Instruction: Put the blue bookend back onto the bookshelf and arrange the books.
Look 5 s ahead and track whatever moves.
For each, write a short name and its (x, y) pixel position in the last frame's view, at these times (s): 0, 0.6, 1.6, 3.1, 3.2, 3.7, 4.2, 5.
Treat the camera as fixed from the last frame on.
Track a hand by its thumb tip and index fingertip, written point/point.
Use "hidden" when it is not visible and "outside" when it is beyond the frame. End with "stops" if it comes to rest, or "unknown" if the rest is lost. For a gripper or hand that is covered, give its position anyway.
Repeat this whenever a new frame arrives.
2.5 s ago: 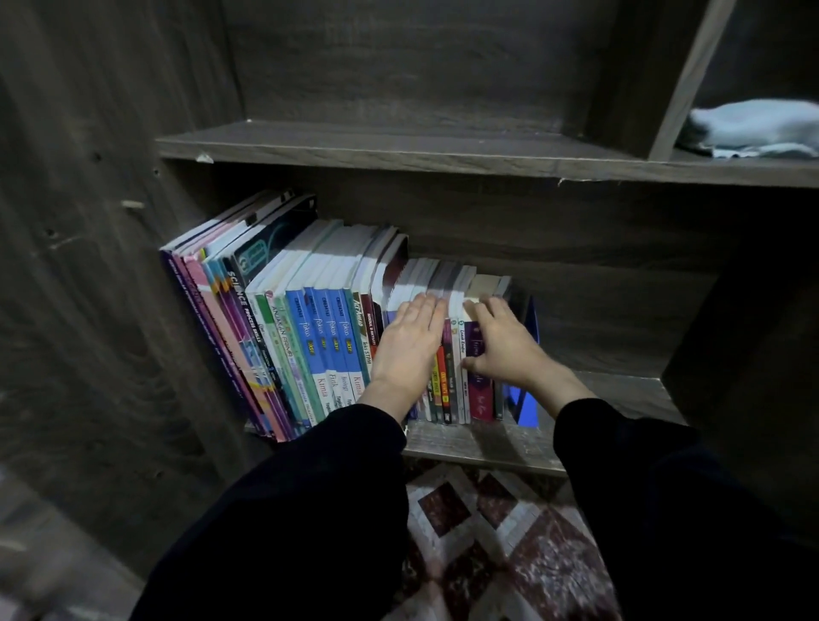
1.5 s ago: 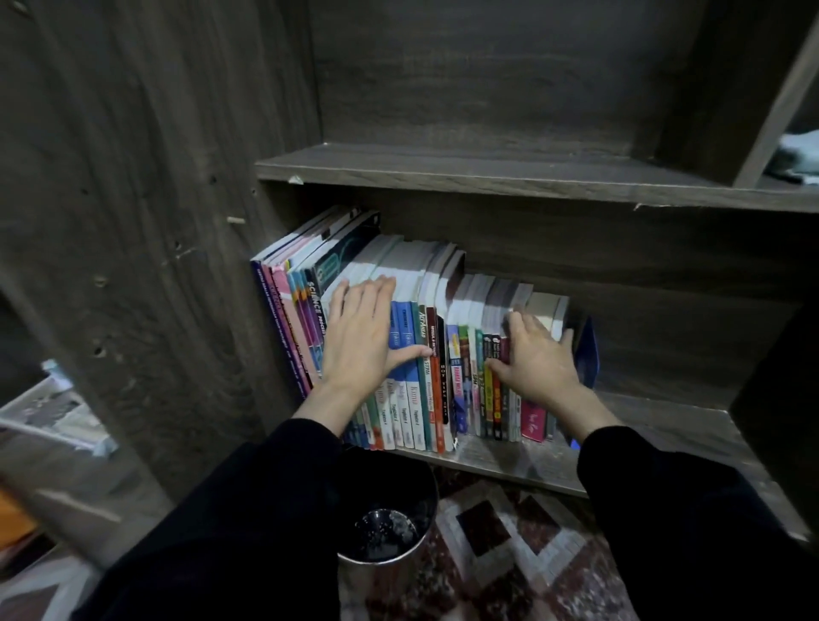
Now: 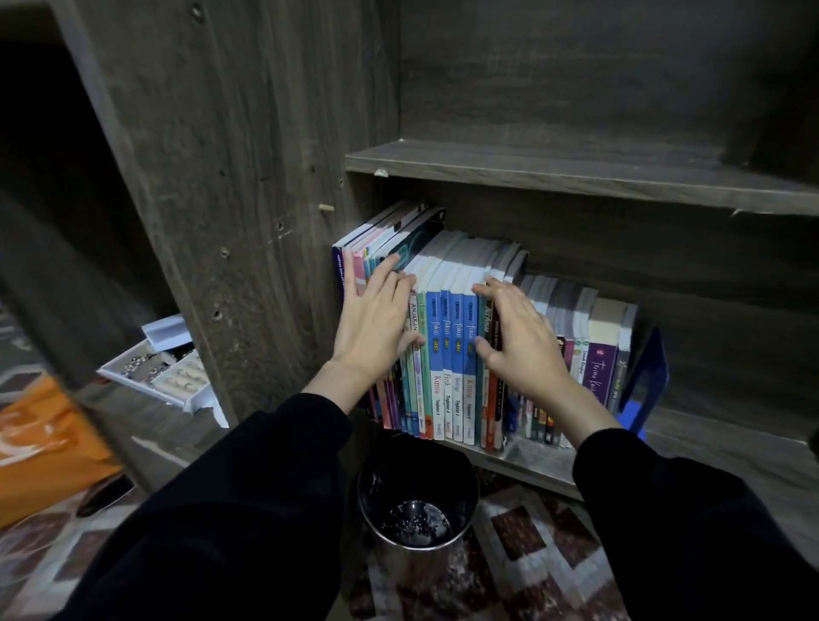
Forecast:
left hand: (431, 328)/(412, 263) (425, 320)/(402, 281) (431, 311)/(407, 274) (435, 309)/(410, 278) (435, 309)/(410, 278) (435, 310)/(410, 277) (436, 312)/(407, 282) (389, 412)/(357, 346)
right hand: (471, 338)/(473, 282) (434, 303)/(472, 294) (437, 335)/(437, 274) (444, 406)/(461, 438) (444, 406)/(462, 439) (459, 402)/(486, 434) (413, 422)/(436, 416) (400, 404)/(438, 409)

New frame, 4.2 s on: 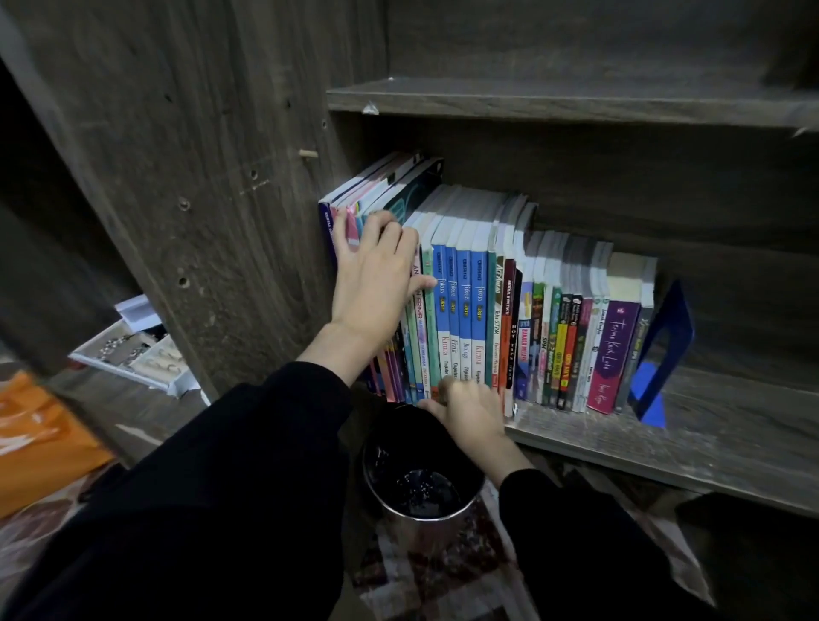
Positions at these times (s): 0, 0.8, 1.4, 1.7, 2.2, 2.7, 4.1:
left hand: (441, 273)/(406, 241) (393, 384)/(354, 316) (419, 369)/(375, 321) (453, 369)/(395, 339) (437, 384)/(381, 341) (443, 366)/(383, 326) (455, 355)/(408, 327)
right hand: (418, 393)/(443, 386) (404, 376)/(444, 379) (435, 376)/(453, 391) (475, 394)/(480, 410) (494, 410)/(496, 430) (483, 380)/(510, 348) (484, 400)/(507, 347)

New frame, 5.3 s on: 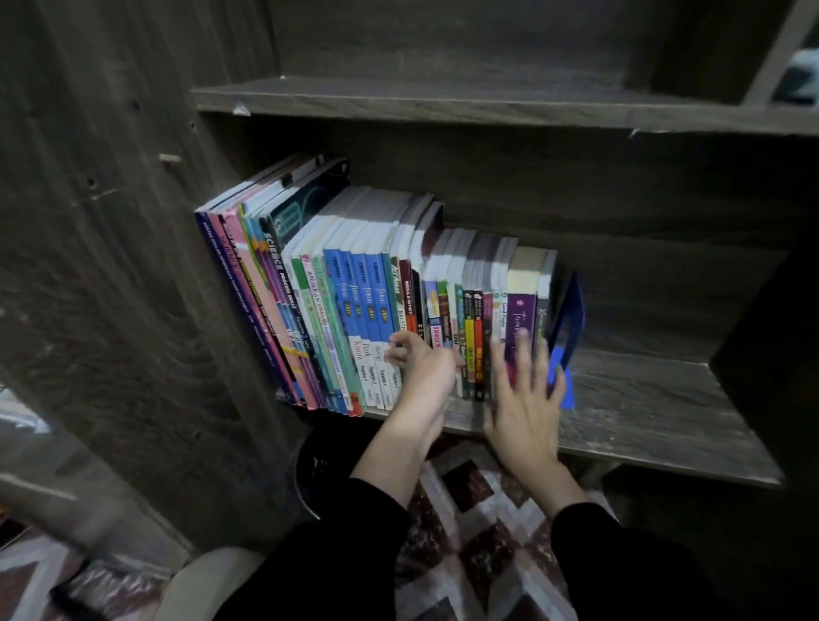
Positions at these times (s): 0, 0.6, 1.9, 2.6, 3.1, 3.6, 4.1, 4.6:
blue bookend: (566, 339) (566, 339) (566, 339) (566, 339) (566, 339) (566, 339) (563, 342) (545, 349)
left hand: (462, 365)/(400, 327) (471, 348)/(399, 332) (311, 353)/(250, 307) (347, 373)/(286, 344) (361, 373)/(293, 348) (371, 374)/(303, 351) (492, 344)/(529, 267) (520, 334)/(540, 261)
right hand: (489, 417)/(499, 338) (501, 417)/(506, 338) (375, 389)/(419, 324) (379, 408)/(422, 337) (385, 428)/(431, 354) (378, 429)/(425, 353) (589, 349)/(595, 341) (552, 324)/(537, 330)

